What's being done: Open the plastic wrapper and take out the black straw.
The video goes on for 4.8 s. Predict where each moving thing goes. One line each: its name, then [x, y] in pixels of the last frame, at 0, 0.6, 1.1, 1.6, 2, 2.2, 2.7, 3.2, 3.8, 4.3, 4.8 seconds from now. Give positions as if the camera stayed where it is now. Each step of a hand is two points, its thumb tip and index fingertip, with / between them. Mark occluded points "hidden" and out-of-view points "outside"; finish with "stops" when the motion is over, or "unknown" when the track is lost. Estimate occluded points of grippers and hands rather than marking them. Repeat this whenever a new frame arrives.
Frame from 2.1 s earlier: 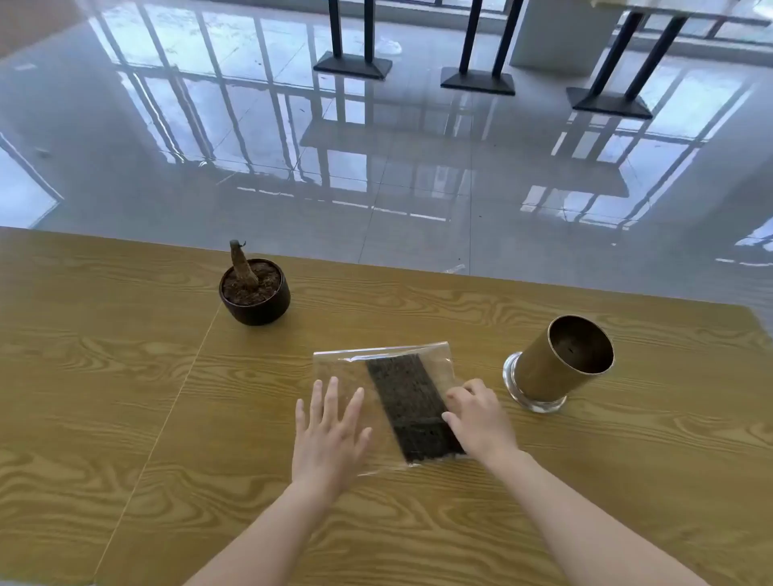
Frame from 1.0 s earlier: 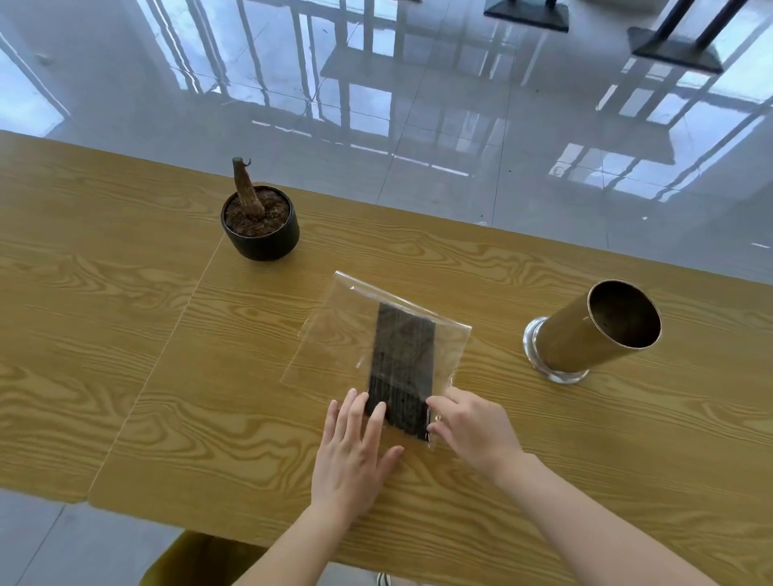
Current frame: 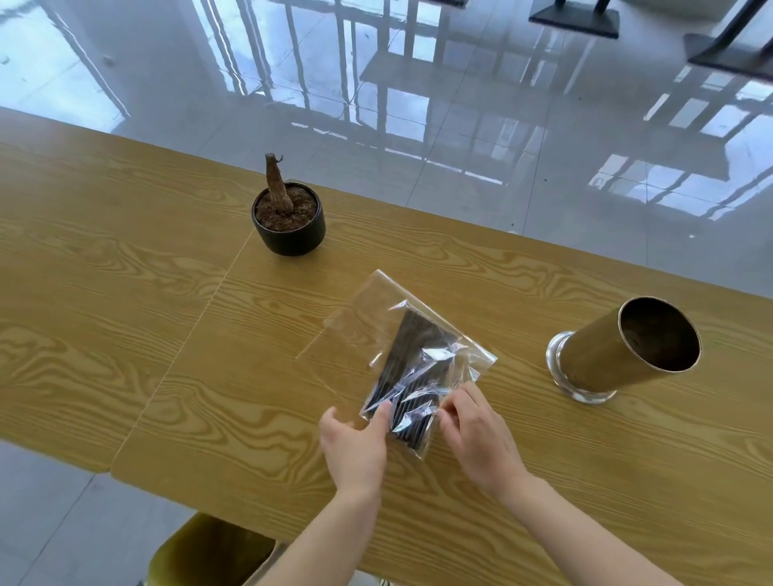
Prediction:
clear plastic wrapper: [396, 360] [413, 355] [410, 341] [387, 335] [379, 318] [406, 320] [398, 315] [393, 314] [434, 307] [480, 259] [486, 232]
bundle of black straws: [411, 378] [421, 374] [419, 362] [402, 361] [393, 346] [392, 353] [388, 354] [350, 345] [384, 334] [441, 315] [450, 307]
left hand: [389, 402]/[338, 410] [409, 410]/[408, 401] [409, 398]/[409, 386] [388, 401]/[384, 377] [382, 387]/[382, 366] [366, 385]/[371, 365] [363, 388]/[368, 369] [323, 387]/[317, 370] [469, 213]/[438, 209] [377, 165]/[399, 191] [397, 107]/[427, 120]
right hand: [438, 407]/[445, 417] [428, 433]/[435, 407] [432, 406]/[440, 420] [470, 350]/[464, 351] [414, 338]/[413, 342] [474, 298]/[471, 307] [397, 296]/[432, 249] [497, 236]/[495, 246] [447, 212]/[428, 222] [610, 96]/[593, 78] [729, 195]/[641, 172]

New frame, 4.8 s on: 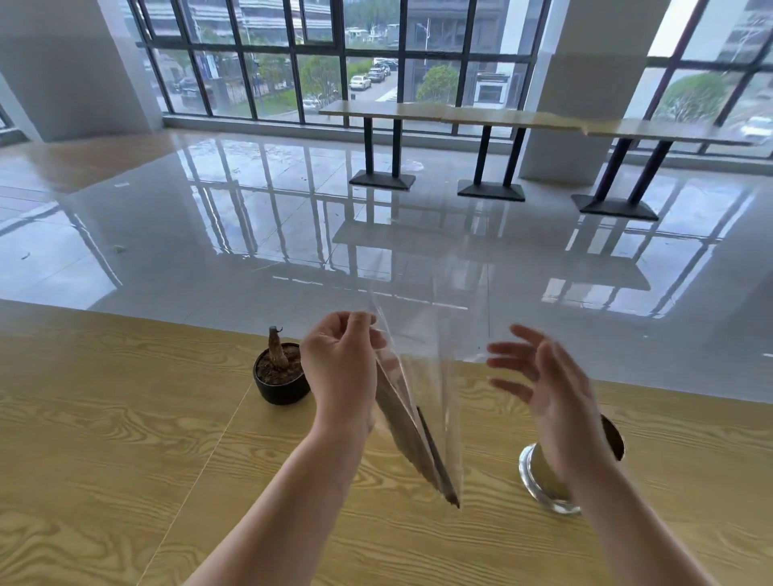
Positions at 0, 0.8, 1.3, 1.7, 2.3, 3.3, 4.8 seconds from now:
clear plastic wrapper: [425, 381] [377, 326] [450, 317] [437, 317] [403, 308] [413, 341] [643, 418]
bundle of black straws: [411, 433] [384, 389] [422, 363] [429, 374] [425, 368] [421, 382] [648, 489]
left hand: [364, 316]/[381, 324] [320, 375]/[330, 363] [411, 319]/[416, 316] [385, 299]/[381, 297] [365, 273]/[367, 273] [428, 346]/[413, 335] [611, 433]/[618, 425]
right hand: [534, 353]/[507, 335] [441, 360]/[442, 356] [450, 373]/[428, 375] [434, 361]/[410, 363] [424, 352]/[411, 346] [528, 410]/[494, 369] outside

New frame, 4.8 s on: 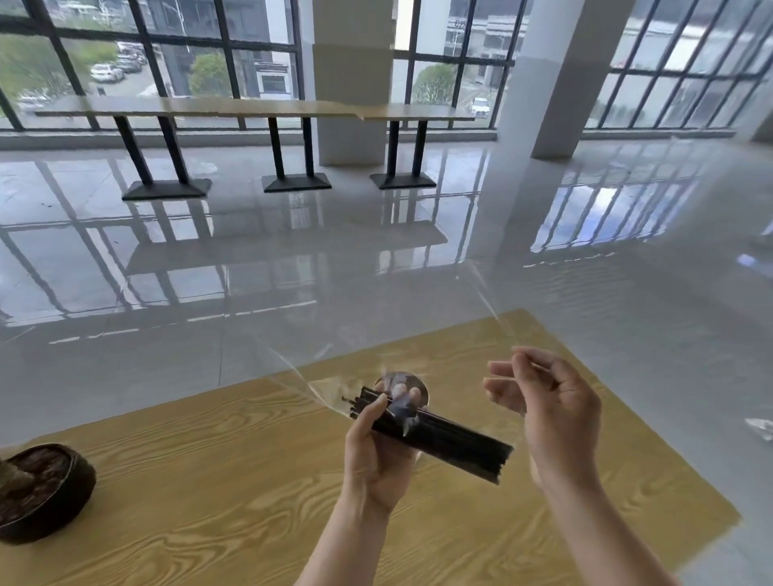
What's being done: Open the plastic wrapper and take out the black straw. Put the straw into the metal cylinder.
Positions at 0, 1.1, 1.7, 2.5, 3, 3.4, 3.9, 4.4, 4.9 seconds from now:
clear plastic wrapper: [417, 375] [518, 357] [480, 340] [465, 330] [455, 319] [465, 309] [487, 289] [543, 277] [439, 262]
bundle of black straws: [432, 435] [573, 428] [519, 392] [431, 386] [412, 389] stops
left hand: [400, 397]/[407, 385] [535, 390]/[539, 392] [494, 370]/[503, 371] [468, 349]/[479, 351] [451, 354]/[473, 354] [452, 352]/[482, 351] [494, 347]/[496, 343] [485, 303]/[461, 288] [361, 298]/[349, 279]
right hand: [520, 357]/[512, 355] [631, 318]/[622, 315] [533, 274]/[528, 276] [523, 300]/[525, 304] [494, 263]/[491, 268] [515, 237]/[510, 250] [568, 220]/[562, 234] [676, 234]/[678, 232] [576, 276]/[581, 277]

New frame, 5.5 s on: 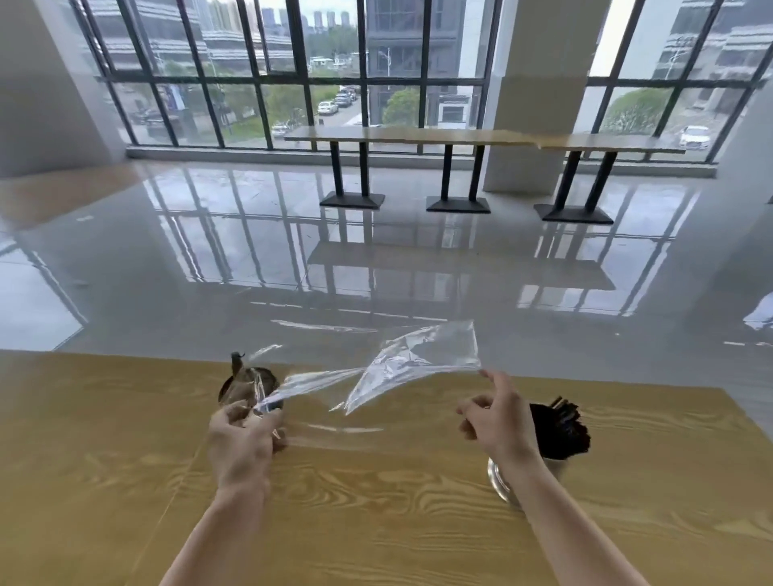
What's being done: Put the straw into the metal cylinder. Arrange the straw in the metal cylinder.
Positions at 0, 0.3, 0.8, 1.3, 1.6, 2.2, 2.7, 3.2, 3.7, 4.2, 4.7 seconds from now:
clear plastic wrapper: [368, 387] [342, 442] [357, 480] [356, 482] [358, 483] [353, 479] stops
bundle of black straws: [562, 426] [562, 426] [562, 426] [562, 426] [562, 426] [562, 426] [562, 426] [555, 420] [542, 410] stops
left hand: [279, 409]/[252, 403] [275, 475]/[249, 447] [279, 505]/[224, 481] [288, 541]/[303, 492] [328, 528]/[326, 488] [398, 490]/[393, 453] [522, 427]/[514, 397] [542, 412]/[550, 403] [526, 399]/[538, 396] [533, 402]/[527, 388] [531, 390]/[534, 388]
right hand: [459, 402]/[477, 370] [432, 449]/[436, 413] [440, 492]/[432, 464] [418, 509]/[417, 489] [414, 520]/[416, 503] [471, 491]/[474, 473] [571, 451]/[602, 448] [550, 425]/[574, 416] [529, 404]/[543, 405] [547, 408]/[558, 385] [550, 393]/[544, 387]

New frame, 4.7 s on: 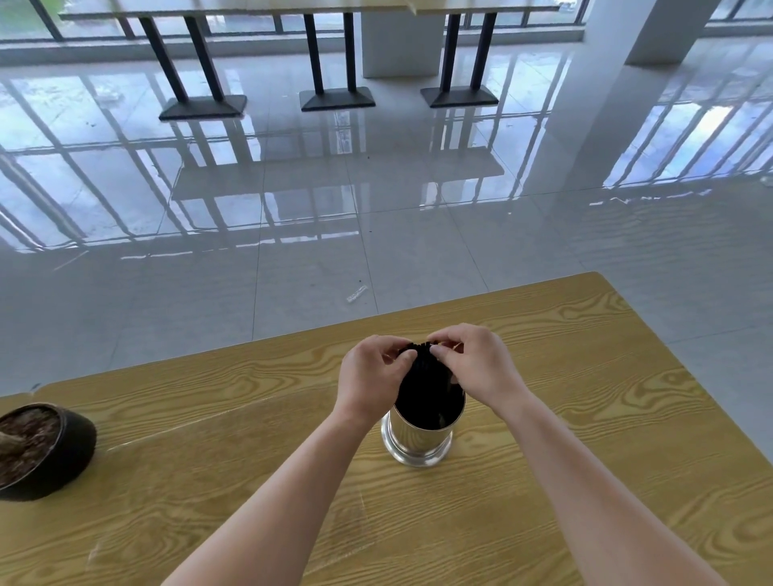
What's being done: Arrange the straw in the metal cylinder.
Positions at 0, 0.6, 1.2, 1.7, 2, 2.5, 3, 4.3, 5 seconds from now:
bundle of black straws: [424, 375] [425, 375] [423, 377] [436, 400] stops
few black straws: hidden hidden hidden [447, 341] [468, 281] [397, 320] [414, 328] [429, 334] [475, 340]
left hand: [410, 350]/[413, 345] [410, 350]/[414, 348] [412, 350]/[413, 348] [408, 346]/[403, 337] [399, 342]/[408, 382] [399, 282]/[412, 306] [437, 314]/[442, 353] [450, 325]/[450, 364] [405, 353]/[402, 341]
right hand: [433, 346]/[427, 339] [430, 352]/[420, 335] [428, 342]/[425, 343] [467, 287]/[465, 285] [516, 243]/[512, 241] [457, 372]/[457, 360] [442, 299]/[437, 282] [435, 304]/[436, 277] [476, 300]/[481, 300]

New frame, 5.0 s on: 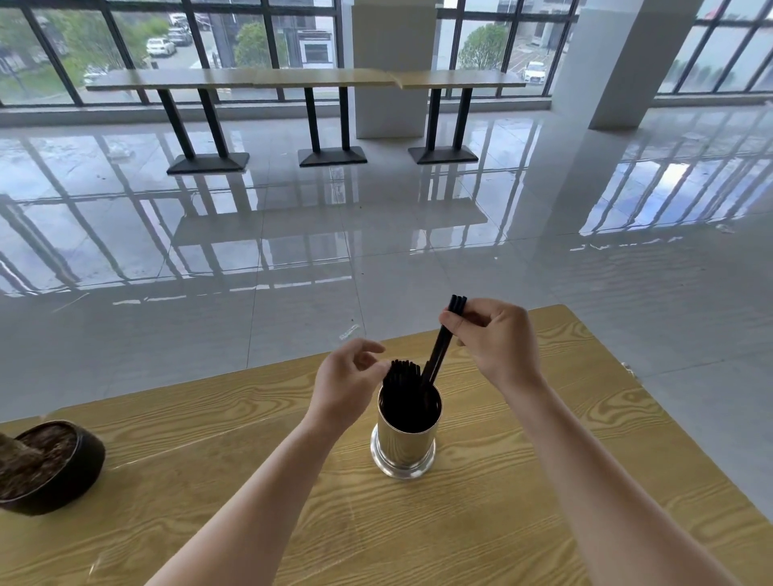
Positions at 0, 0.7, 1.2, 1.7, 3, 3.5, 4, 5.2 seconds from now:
bundle of black straws: [405, 384] [404, 385] [401, 390] [401, 389] [415, 402] [415, 402] [415, 402] [404, 380]
pair of black straws: hidden hidden hidden hidden [392, 300] [428, 349] [435, 364] hidden
left hand: [387, 362]/[385, 352] [386, 370]/[377, 353] [384, 376]/[391, 373] [383, 377]/[390, 373] [393, 295]/[411, 300] [428, 358]/[434, 373] [357, 374]/[361, 370] [384, 371]/[387, 369]
right hand: [441, 313]/[444, 312] [421, 381]/[432, 371] [391, 361]/[386, 348] [396, 354]/[393, 356] [458, 330]/[457, 324] [425, 301]/[419, 291] [436, 340]/[438, 336] [418, 377]/[418, 359]

